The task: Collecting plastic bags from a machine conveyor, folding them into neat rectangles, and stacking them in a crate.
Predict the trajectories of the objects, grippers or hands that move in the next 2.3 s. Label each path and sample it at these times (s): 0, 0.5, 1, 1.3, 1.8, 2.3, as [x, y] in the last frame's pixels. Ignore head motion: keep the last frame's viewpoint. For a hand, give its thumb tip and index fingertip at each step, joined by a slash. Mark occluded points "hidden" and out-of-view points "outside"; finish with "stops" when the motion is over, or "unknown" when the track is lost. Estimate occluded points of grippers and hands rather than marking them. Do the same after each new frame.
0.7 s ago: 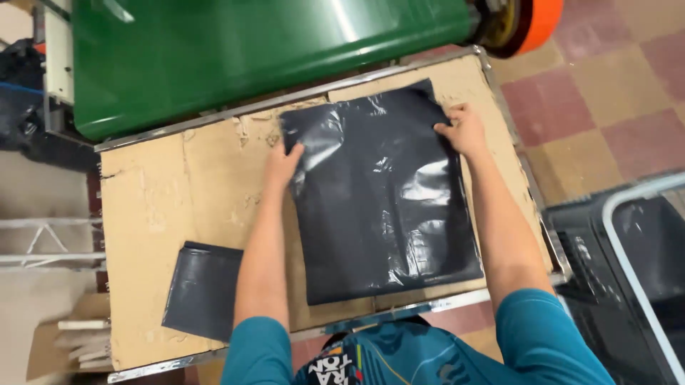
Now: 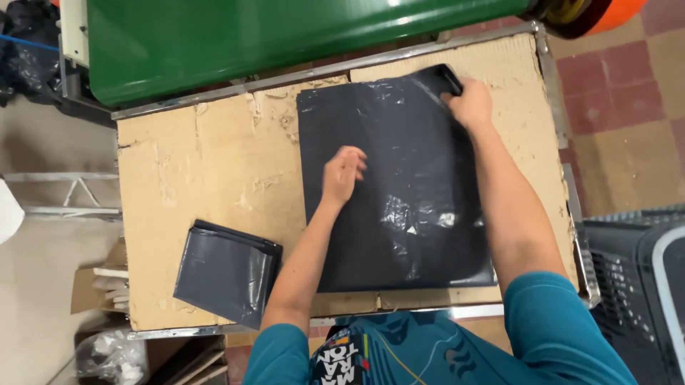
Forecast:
black plastic bag bundle: [393, 184] [390, 235] [393, 241] [396, 236] [399, 238] [399, 245]
left hand: [348, 149]/[357, 151] [282, 187]/[316, 187] [366, 253]/[359, 230] [363, 267]/[346, 233] [365, 241]/[343, 204] [378, 317]/[370, 309]
right hand: [440, 97]/[449, 88] [467, 264]/[460, 257] [379, 309]/[400, 250] [400, 272]/[423, 235] [406, 219]/[431, 186] [387, 316]/[377, 291]

